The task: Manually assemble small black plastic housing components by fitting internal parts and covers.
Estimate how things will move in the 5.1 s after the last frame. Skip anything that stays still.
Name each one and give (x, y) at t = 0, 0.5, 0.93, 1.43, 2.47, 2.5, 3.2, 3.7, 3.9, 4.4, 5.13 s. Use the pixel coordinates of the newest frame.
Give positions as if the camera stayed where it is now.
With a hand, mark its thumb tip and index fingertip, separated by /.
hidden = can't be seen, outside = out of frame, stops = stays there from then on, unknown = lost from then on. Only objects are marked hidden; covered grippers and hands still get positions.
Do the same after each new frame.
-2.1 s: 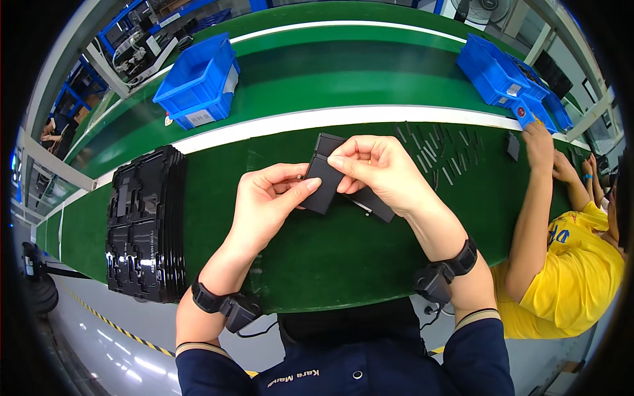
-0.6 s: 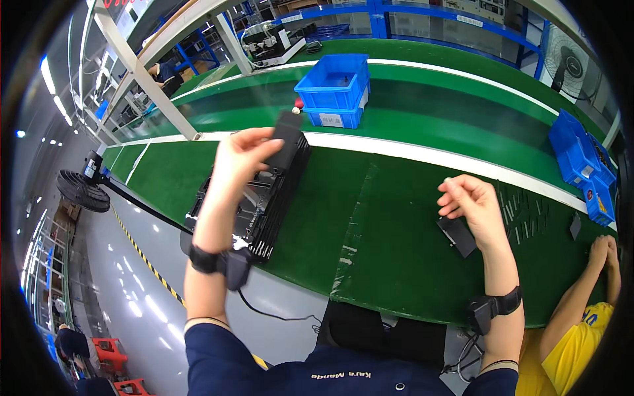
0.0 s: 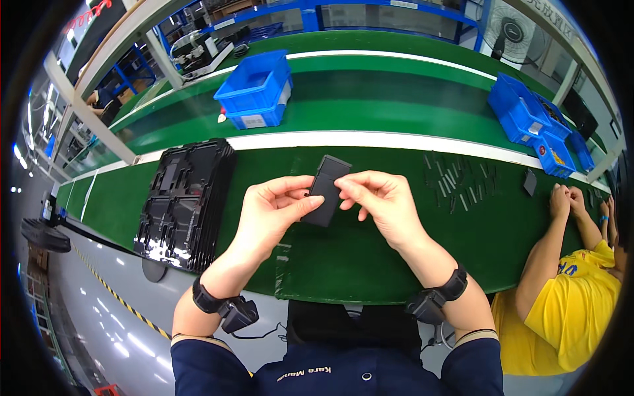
black plastic housing: (326, 190) (330, 196) (194, 156) (199, 170) stops
black plastic housing: (394, 215) (394, 215) (394, 215) (393, 215) (392, 215) (389, 217) (336, 228) (341, 237) (345, 241) (342, 245) (351, 197)
thin black strip: hidden hidden hidden hidden hidden hidden hidden hidden hidden (378, 162) (355, 170)
left hand: (317, 201)/(313, 180) (321, 206)/(319, 185) (196, 157)/(191, 148) (196, 170)/(191, 162) (371, 212)/(365, 182) (369, 209)/(361, 178) (336, 209)/(331, 195) (346, 249)/(334, 230) (352, 230)/(348, 227) (347, 249)/(339, 232) (350, 202)/(350, 190)
right hand: (344, 185)/(337, 183) (344, 183)/(341, 188) (374, 158)/(371, 157) (352, 189)/(351, 190) (388, 226)/(398, 207) (386, 228)/(395, 209) (376, 184)/(383, 184) (407, 158)/(415, 149) (410, 155)/(412, 151) (386, 167)/(381, 161) (367, 172)/(363, 170)

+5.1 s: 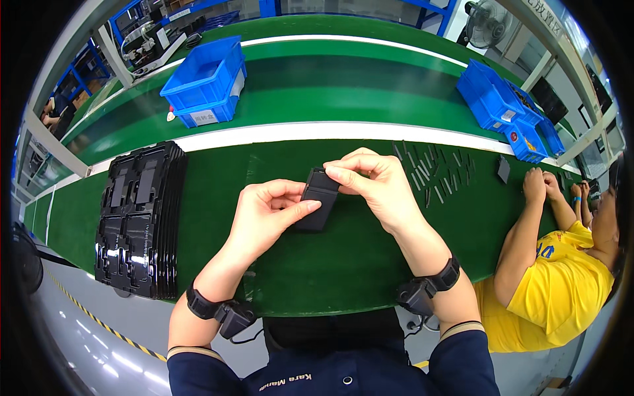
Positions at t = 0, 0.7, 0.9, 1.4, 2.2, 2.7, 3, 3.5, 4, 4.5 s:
black plastic housing: (317, 200) (317, 207) (317, 207) (313, 211) (316, 187) (322, 196) (321, 211) (334, 218) (317, 184) (323, 190)
left hand: (316, 206)/(314, 191) (315, 212)/(316, 198) (315, 211)/(315, 198) (312, 214)/(311, 201) (312, 213)/(311, 176) (315, 215)/(322, 181) (304, 198)/(309, 199) (325, 231)/(328, 219) (315, 199)/(315, 183) (322, 206)/(322, 189)
right hand: (334, 171)/(328, 169) (332, 174)/(327, 179) (337, 161)/(329, 179) (332, 179)/(327, 184) (331, 178)/(331, 159) (326, 197)/(328, 178) (328, 212)/(329, 198) (335, 220)/(328, 197) (330, 174)/(326, 175) (333, 181)/(334, 184)

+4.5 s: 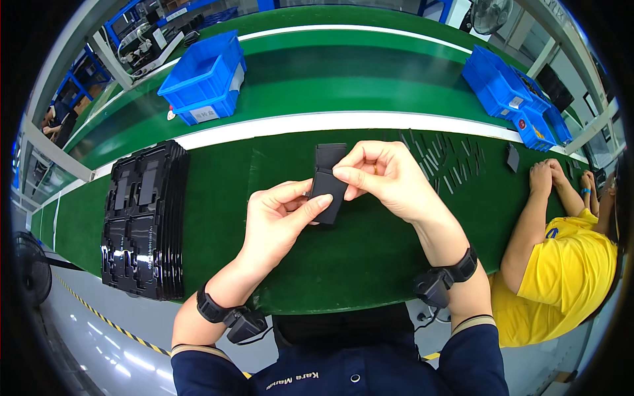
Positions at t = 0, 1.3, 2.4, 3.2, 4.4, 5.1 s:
black plastic housing: (328, 183) (308, 185) (116, 255) (115, 247) hidden (115, 255)
left hand: (327, 200)/(326, 182) (311, 199)/(311, 183) (120, 264)/(113, 253) (124, 259)/(113, 248) (130, 242)/(121, 228) (91, 274)/(80, 262)
right hand: (338, 173)/(339, 176) (324, 169)/(325, 173) (330, 180)/(336, 184) (332, 187)/(336, 189) (335, 193)/(336, 193) (332, 194)/(333, 193)

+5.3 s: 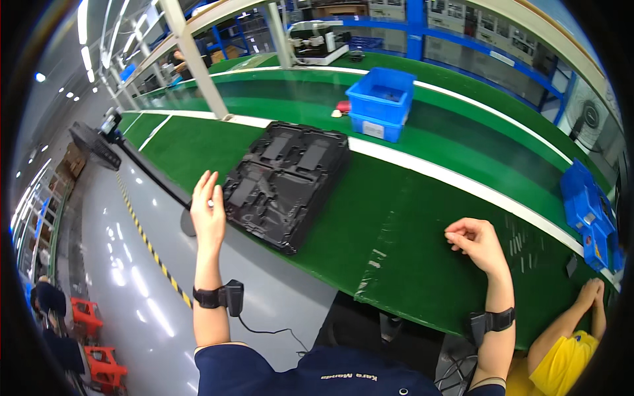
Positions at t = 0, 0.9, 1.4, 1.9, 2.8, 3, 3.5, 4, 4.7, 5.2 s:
black plastic housing: (572, 265) (572, 265) (555, 271) (537, 275) (453, 226) (451, 225) (455, 225) (457, 218) (453, 223) (456, 212)
thin black strip: hidden hidden hidden hidden hidden hidden hidden (487, 203) (473, 201) (496, 190)
left hand: (212, 189)/(208, 175) (448, 269)/(462, 241) (454, 276)/(467, 249) (448, 267)/(460, 242) (445, 225)/(435, 207) (444, 232)/(434, 209) (447, 234)/(445, 207) (452, 211)/(455, 210) (452, 222)/(455, 206) (451, 216)/(452, 206)
right hand: (447, 235)/(446, 234) (545, 235)/(556, 234) (566, 251)/(581, 260) (526, 286)/(541, 279) (491, 203)/(498, 198) (486, 209)/(492, 208) (487, 211)/(487, 208) (481, 206)/(482, 203) (468, 211)/(463, 212) (492, 198)/(496, 189)

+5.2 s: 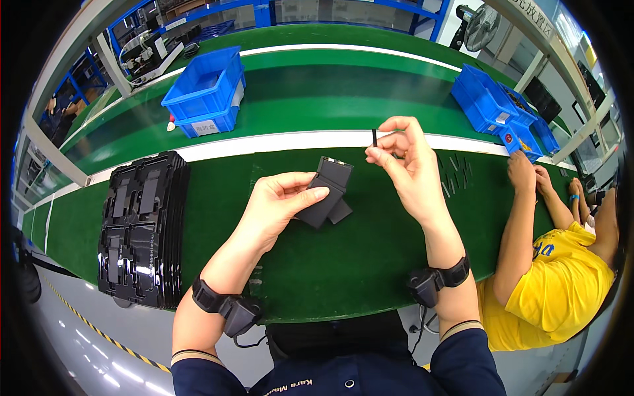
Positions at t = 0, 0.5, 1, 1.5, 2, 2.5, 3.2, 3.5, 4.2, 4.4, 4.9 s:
black plastic housing: (324, 192) (327, 194) (330, 209) (327, 213) (325, 212) (327, 216) (331, 185) (329, 186) (334, 206) (338, 207) (327, 178)
thin black strip: (374, 139) (338, 164) hidden hidden hidden hidden hidden hidden hidden hidden hidden
left hand: (325, 193)/(325, 178) (328, 196)/(328, 178) (332, 209)/(334, 194) (331, 211)/(333, 196) (329, 214)/(331, 199) (330, 217)/(331, 202) (324, 207)/(325, 164) (329, 207)/(327, 168) (317, 194)/(319, 193) (319, 202)/(319, 189) (321, 188)/(320, 178)
right hand: (373, 150)/(375, 137) (353, 170)/(350, 165) (353, 182)/(355, 190) (351, 186)/(346, 187) (352, 178)/(341, 184) (349, 193)/(340, 191) (348, 178)/(349, 153) (346, 177)/(347, 157) (343, 206)/(339, 187) (347, 208)/(344, 193) (351, 168)/(350, 166)

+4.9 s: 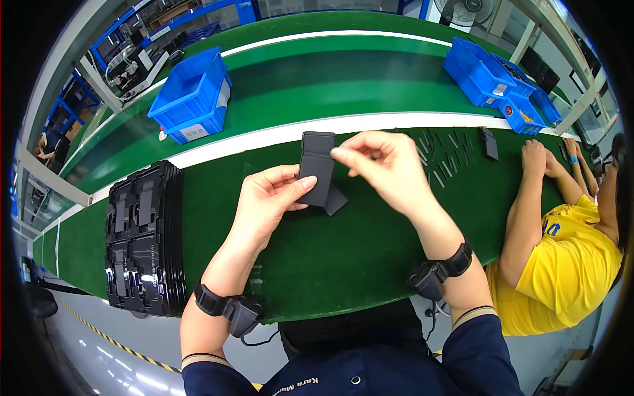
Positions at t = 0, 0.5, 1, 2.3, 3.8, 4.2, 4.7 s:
right hand: (339, 156)/(339, 155) (326, 164)/(325, 152) (322, 159)/(325, 161) (323, 158)/(327, 161) (327, 162)/(327, 159) (330, 157)/(328, 154) (321, 160)/(324, 163)

